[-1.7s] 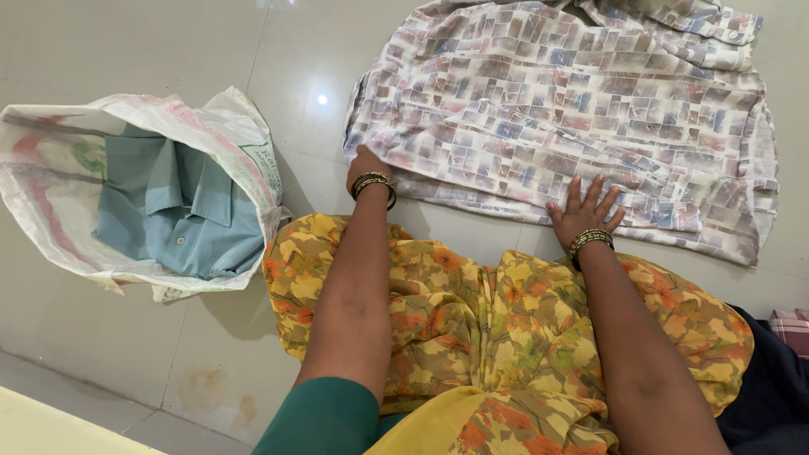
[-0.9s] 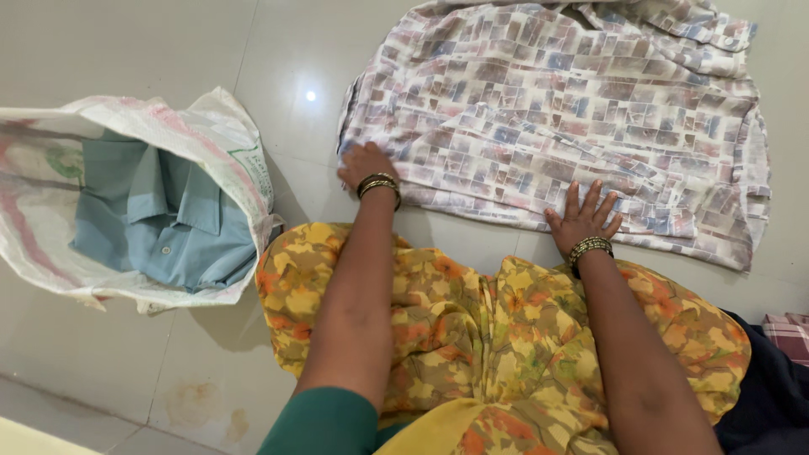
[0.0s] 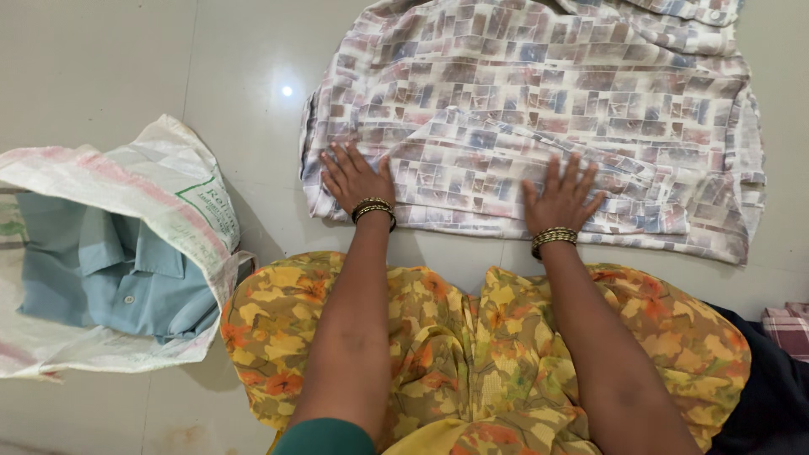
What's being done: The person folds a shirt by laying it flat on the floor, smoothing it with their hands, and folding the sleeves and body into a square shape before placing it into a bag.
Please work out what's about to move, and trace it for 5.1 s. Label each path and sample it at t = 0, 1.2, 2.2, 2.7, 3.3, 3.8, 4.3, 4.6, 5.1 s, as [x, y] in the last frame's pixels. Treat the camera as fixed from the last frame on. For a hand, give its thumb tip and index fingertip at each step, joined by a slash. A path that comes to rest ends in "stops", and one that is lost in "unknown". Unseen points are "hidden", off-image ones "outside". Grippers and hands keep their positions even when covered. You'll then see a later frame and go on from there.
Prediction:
white shirt with pink, brown and blue block print: [533, 124] [533, 124] [533, 124] [533, 124] [533, 124] [552, 133] [524, 151] [528, 154] [520, 156]
left hand: [386, 158]/[349, 138] [432, 148]/[413, 117] [519, 156]/[502, 118] [560, 146]/[555, 112] [547, 133]/[543, 97] [551, 147]/[558, 110] stops
right hand: [522, 179]/[553, 155] [594, 177]/[623, 158] [591, 150]/[629, 125] [619, 149]/[634, 130] [688, 129]/[723, 114] [741, 78]/[747, 89] [716, 50]/[734, 58] [739, 50]/[754, 44] [744, 52]/[749, 50]

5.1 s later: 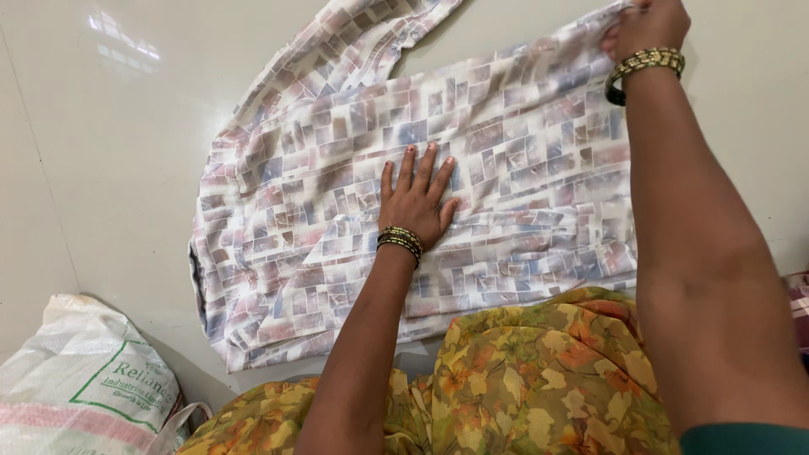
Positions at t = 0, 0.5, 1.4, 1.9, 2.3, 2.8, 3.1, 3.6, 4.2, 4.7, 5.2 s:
left hand: [455, 198]/[451, 159] [409, 165]/[409, 156] [215, 139]/[208, 139] [306, 184]/[274, 161] [327, 215]/[307, 186] [285, 178]/[276, 149] [284, 161]/[253, 139] [305, 149]/[273, 122] [399, 159]/[373, 125] [433, 165]/[414, 131] [394, 126]/[363, 91]
right hand: [625, 13]/[630, 9] [469, 172]/[473, 137] [475, 170]/[482, 135] [474, 167]/[481, 134] [344, 213]/[331, 200] [308, 190]/[299, 161] [310, 141]/[309, 98] [417, 96]/[429, 54] [479, 138]/[489, 97] [551, 115]/[566, 93] [531, 71]/[554, 25]

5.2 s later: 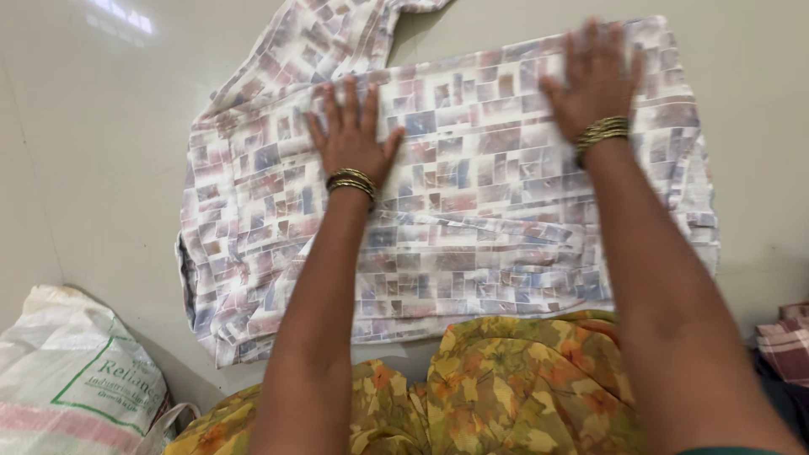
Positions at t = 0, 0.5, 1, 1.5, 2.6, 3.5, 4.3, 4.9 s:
white shirt with pink, brown and blue block print: [445, 196] [454, 193] [452, 217] [458, 224] [459, 226] [459, 226] [465, 205] [445, 227]
left hand: [401, 124]/[371, 85] [259, 116]/[268, 93] [265, 146]/[262, 145] [303, 236]/[308, 233] [479, 191]/[484, 155] [422, 229]/[388, 197] [413, 293]/[400, 257] [392, 271]/[381, 247]
right hand: [544, 78]/[570, 31] [638, 54]/[630, 32] [679, 128]/[662, 122] [651, 191]/[639, 188] [504, 177]/[498, 154] [600, 164]/[642, 133] [462, 35]/[485, 6] [488, 45]/[477, 25]

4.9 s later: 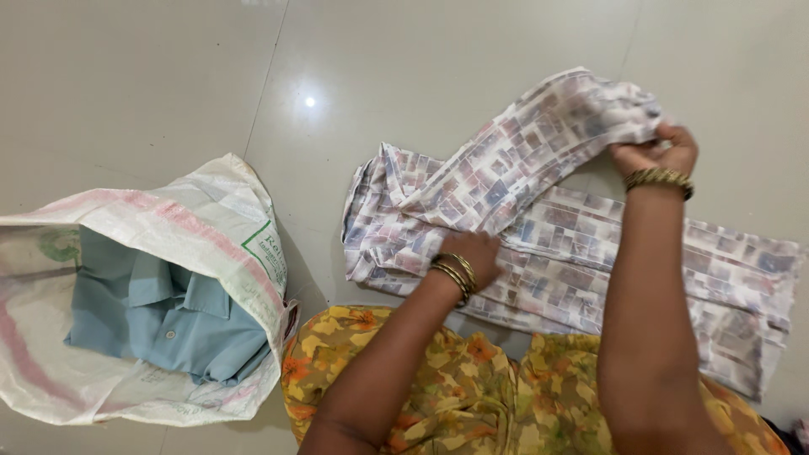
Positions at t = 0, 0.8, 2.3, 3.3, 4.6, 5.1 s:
white shirt with pink, brown and blue block print: [556, 250] [555, 267] [562, 266] stops
left hand: [503, 267]/[491, 245] [471, 213]/[474, 199] [441, 199]/[425, 163] [515, 227]/[498, 194] [570, 231]/[557, 191] [483, 234]/[461, 198]
right hand: [659, 123]/[651, 107] [522, 230]/[513, 223] [645, 235]/[676, 217] [634, 252]/[666, 237] [620, 232]/[651, 207] [643, 277]/[681, 254]

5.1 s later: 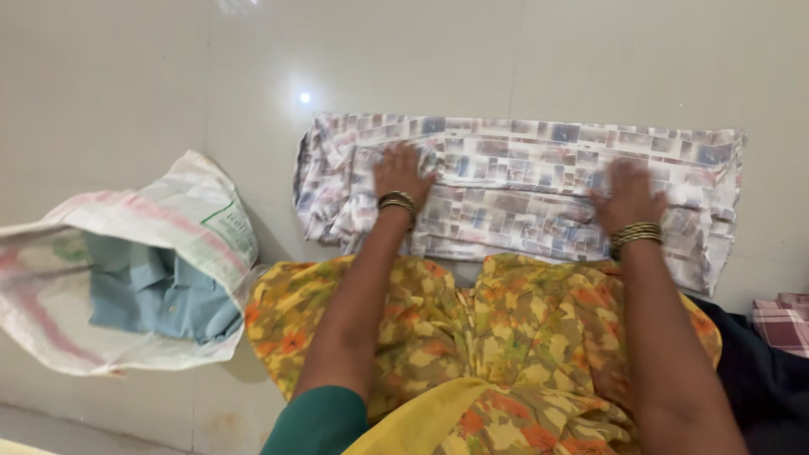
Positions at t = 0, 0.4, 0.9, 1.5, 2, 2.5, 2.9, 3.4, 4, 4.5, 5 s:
white shirt with pink, brown and blue block print: [516, 191] [511, 199] [501, 200] [491, 216] [490, 229] [454, 296] [449, 286] [457, 267] [498, 210] [501, 194] [509, 181]
left hand: [435, 171]/[410, 140] [391, 216]/[366, 189] [379, 203]/[367, 195] [387, 212]/[385, 207] [393, 227]/[394, 218] [426, 409]/[430, 405] [445, 419]/[424, 410] [449, 381]/[468, 362] [391, 223]/[398, 209] [362, 183]/[371, 181] [354, 157]/[358, 152]
right hand: [602, 188]/[638, 159] [504, 233]/[512, 211] [584, 319]/[574, 285] [455, 294]/[448, 261] [460, 259]/[456, 246] [431, 379]/[429, 344] [476, 396]/[504, 333] [483, 406]/[478, 378] [701, 221]/[698, 224] [749, 245]/[747, 236] [730, 154]/[711, 151]

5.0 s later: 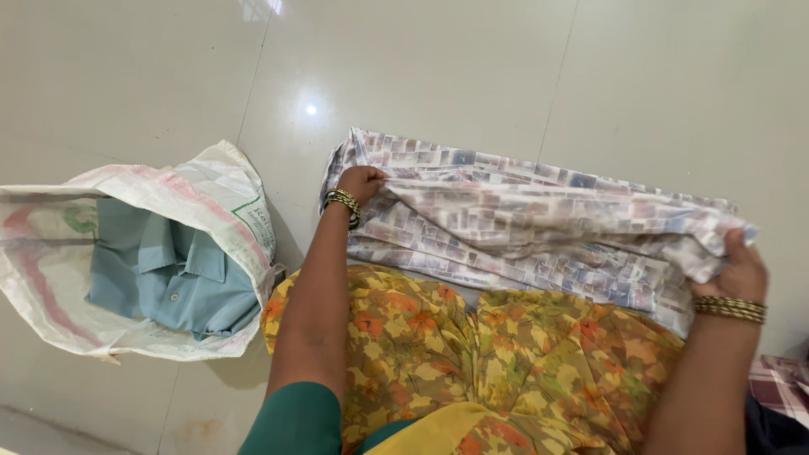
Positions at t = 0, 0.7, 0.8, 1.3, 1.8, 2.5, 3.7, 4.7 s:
white shirt with pink, brown and blue block print: [531, 225] [527, 201] [526, 203] [524, 203] [529, 204] [535, 209] [518, 210] [518, 210]
left hand: [381, 182]/[385, 178] [399, 146]/[397, 133] [415, 155]/[412, 141] [410, 139]/[404, 133] [459, 220]/[470, 178] [429, 178]/[422, 178] [502, 183]/[492, 153] [497, 199]/[488, 167]
right hand: [736, 227]/[718, 222] [687, 215]/[686, 207] [677, 215]/[676, 209] [666, 223]/[666, 215] [651, 230]/[654, 223] [639, 243]/[648, 235] [489, 185]/[497, 160] [484, 198]/[491, 172]

